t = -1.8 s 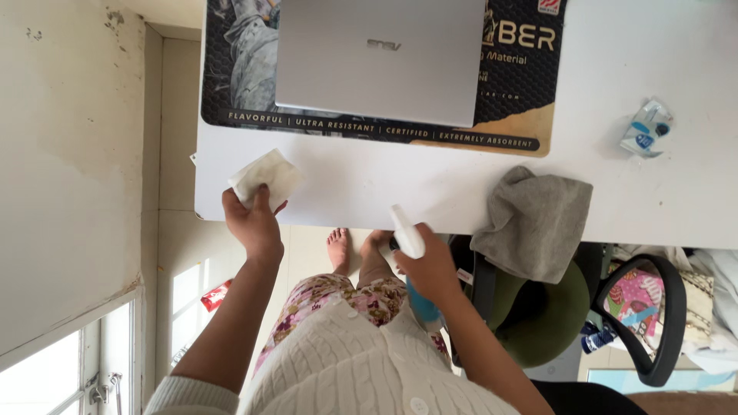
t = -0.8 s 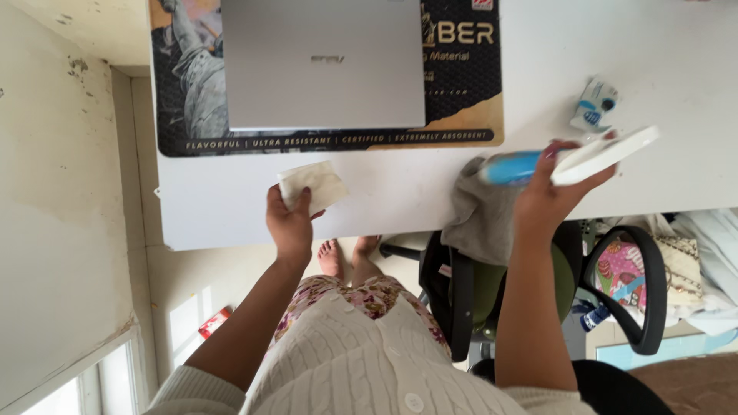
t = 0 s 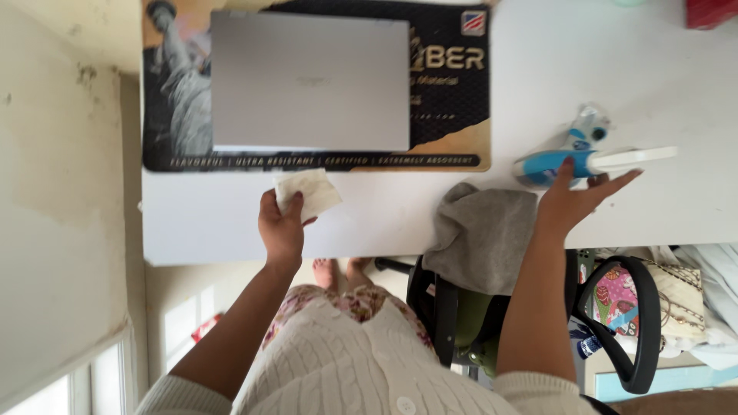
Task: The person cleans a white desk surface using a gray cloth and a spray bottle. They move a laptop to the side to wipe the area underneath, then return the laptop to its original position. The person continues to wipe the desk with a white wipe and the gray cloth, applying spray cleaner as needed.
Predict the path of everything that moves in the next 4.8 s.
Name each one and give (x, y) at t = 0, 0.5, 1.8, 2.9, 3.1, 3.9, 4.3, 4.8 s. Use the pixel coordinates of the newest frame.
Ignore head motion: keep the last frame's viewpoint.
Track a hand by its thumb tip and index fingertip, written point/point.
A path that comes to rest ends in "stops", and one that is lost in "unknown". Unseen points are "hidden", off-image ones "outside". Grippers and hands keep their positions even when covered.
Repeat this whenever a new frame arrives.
folded white wipe: (308, 193) (343, 179) (330, 240) (277, 226) (252, 204) (270, 184) (288, 198) (298, 215)
blue spray bottle with white trigger: (573, 166) (554, 161) stops
left hand: (298, 194)/(293, 191) (334, 179)/(331, 175) (318, 249)/(314, 244) (176, 210)/(172, 213) (177, 210)/(174, 213) (178, 210)/(174, 213) (180, 210)/(178, 212) (183, 210)/(181, 210)
right hand: (569, 168)/(641, 174) (501, 213)/(519, 198) (334, 237)/(341, 229) (259, 270)/(266, 229) (228, 251)/(240, 210) (242, 222)/(258, 182) (259, 235)/(275, 196) (263, 258)/(283, 218)

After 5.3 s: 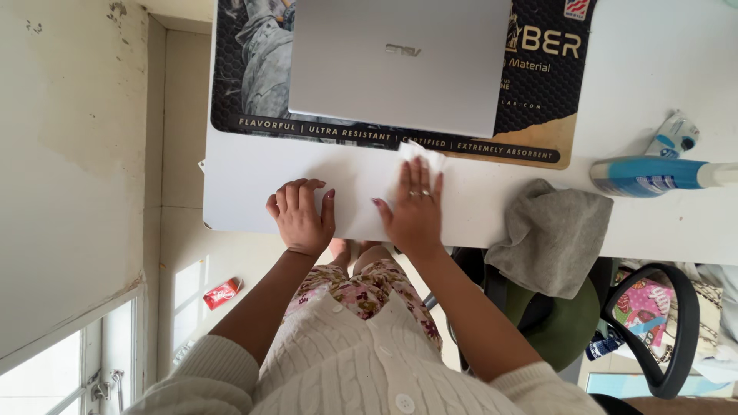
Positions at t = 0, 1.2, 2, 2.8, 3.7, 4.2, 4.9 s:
folded white wipe: (421, 163) (386, 173) (400, 186) (421, 162) (401, 193) (417, 184) (407, 196)
left hand: (329, 193)/(320, 184) (351, 202)/(344, 182) (351, 203)/(345, 184) (352, 205)/(346, 188) stops
right hand: (375, 197)/(408, 163) (360, 203)/(373, 170) (377, 217)/(385, 186) (392, 195)/(404, 168) (362, 225)/(387, 188) (378, 211)/(405, 178) (378, 226)/(395, 194)

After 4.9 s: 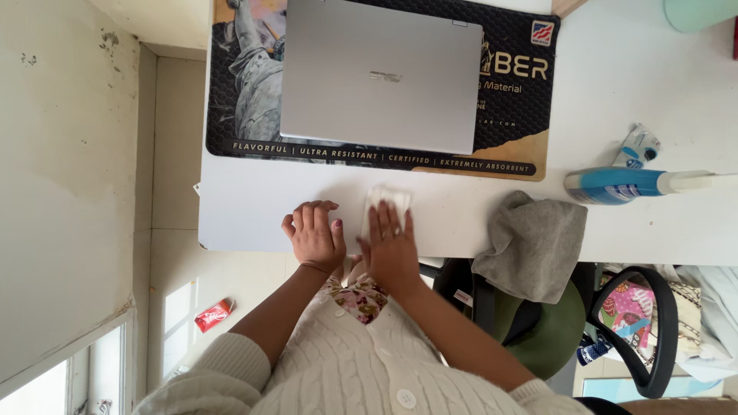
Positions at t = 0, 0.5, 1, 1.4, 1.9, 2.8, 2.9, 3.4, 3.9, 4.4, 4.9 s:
folded white wipe: (389, 209) (375, 208) (402, 179) (394, 196) (379, 186) (380, 229) (385, 205) (382, 197) (378, 204) (389, 217) (379, 224)
right hand: (363, 238)/(378, 207) (354, 238)/(361, 209) (373, 204)/(387, 179) (365, 224)/(379, 196) (360, 214)/(365, 188) (362, 260)/(366, 228) (370, 232)/(371, 204) (363, 221)/(368, 193) (349, 226)/(363, 206) (366, 239)/(375, 218) (357, 251)/(365, 226)

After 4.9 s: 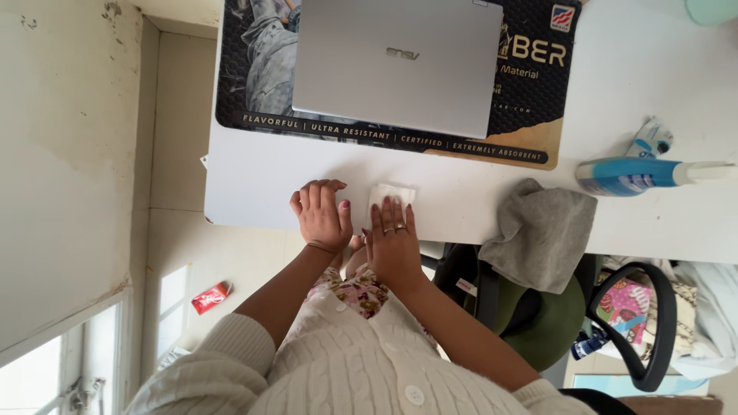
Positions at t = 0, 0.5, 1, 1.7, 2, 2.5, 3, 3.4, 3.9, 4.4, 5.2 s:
folded white wipe: (391, 205) (382, 208) (361, 208) (298, 170) (291, 165) (248, 180) (319, 170) (244, 190) (293, 172) (381, 179) (450, 206)
left hand: (347, 199)/(343, 184) (332, 206)/(325, 192) (330, 226)/(327, 215) (294, 197)/(290, 162) (298, 186)/(298, 154) (250, 209)/(239, 169) (327, 200)/(321, 161) (199, 178)/(194, 153) (232, 184)/(227, 157) (319, 197)/(320, 174) (393, 190)/(394, 169)
right hand: (367, 231)/(377, 207) (363, 235)/(366, 210) (343, 247)/(346, 214) (261, 218)/(264, 171) (269, 214)/(273, 165) (216, 233)/(219, 180) (285, 212)/(300, 170) (213, 232)/(210, 192) (259, 203)/(275, 165) (352, 200)/(374, 168) (422, 231)/(446, 202)

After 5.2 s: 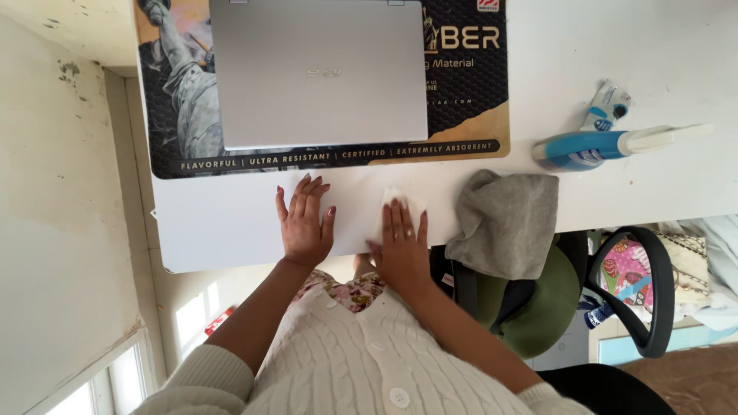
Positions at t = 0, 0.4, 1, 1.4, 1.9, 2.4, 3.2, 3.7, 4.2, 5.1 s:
folded white wipe: (398, 209) (408, 183) (398, 201) (400, 214) (400, 214) (400, 214) (400, 214) (400, 214) (396, 216) (363, 192)
blue spray bottle with white trigger: (595, 148) (595, 148) (595, 148) (595, 148) (595, 148) (598, 141) (491, 192) (439, 268) (436, 275) (449, 302)
gray cloth: (505, 224) (505, 224) (505, 224) (501, 220) (455, 214) (342, 205) (349, 204) (306, 204) (287, 198) (287, 198)
left hand: (329, 206)/(326, 185) (337, 209)/(334, 189) (419, 216)/(420, 199) (478, 216)/(474, 205) (471, 214)/(457, 198) (354, 182)/(343, 175) (362, 188)/(342, 185) (312, 191)/(263, 171) (389, 253)/(397, 218) (357, 211)/(353, 218)
right hand: (371, 240)/(390, 207) (387, 212)/(404, 181) (490, 199)/(494, 185) (522, 214)/(571, 218) (474, 218)/(470, 202) (587, 130)/(654, 143) (511, 180)/(526, 162) (434, 238)/(438, 214) (427, 242)/(424, 224) (431, 273)/(428, 263)

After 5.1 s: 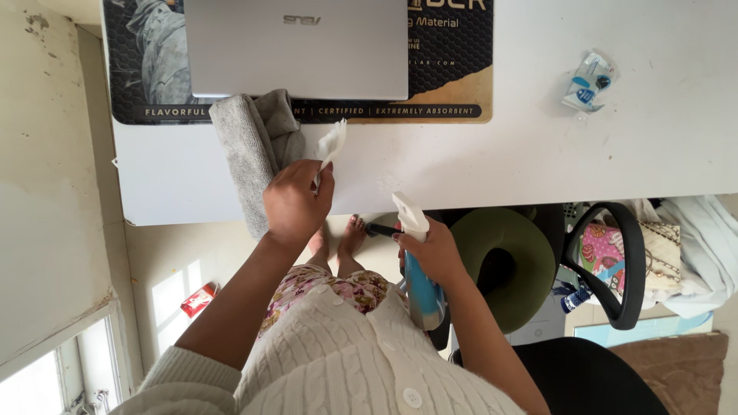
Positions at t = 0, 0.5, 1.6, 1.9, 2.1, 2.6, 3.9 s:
folded white wipe: (330, 148) (340, 152) (354, 141) (357, 135) (361, 136) (356, 125) (312, 127)
blue spray bottle with white trigger: (420, 271) (452, 248) (485, 216) (540, 177) (530, 162) (558, 136) (535, 136)
left hand: (324, 167)/(320, 174) (332, 171)/(328, 174) (347, 156)/(341, 158) (349, 150)/(345, 149) (353, 149)/(348, 146) (347, 142)/(342, 137) (349, 169)/(315, 125)
right hand: (401, 238)/(399, 230) (448, 207)/(448, 198) (504, 187)/(525, 176) (544, 161)/(601, 154) (528, 147)/(586, 142) (520, 131)/(592, 142) (299, 177)/(298, 131)

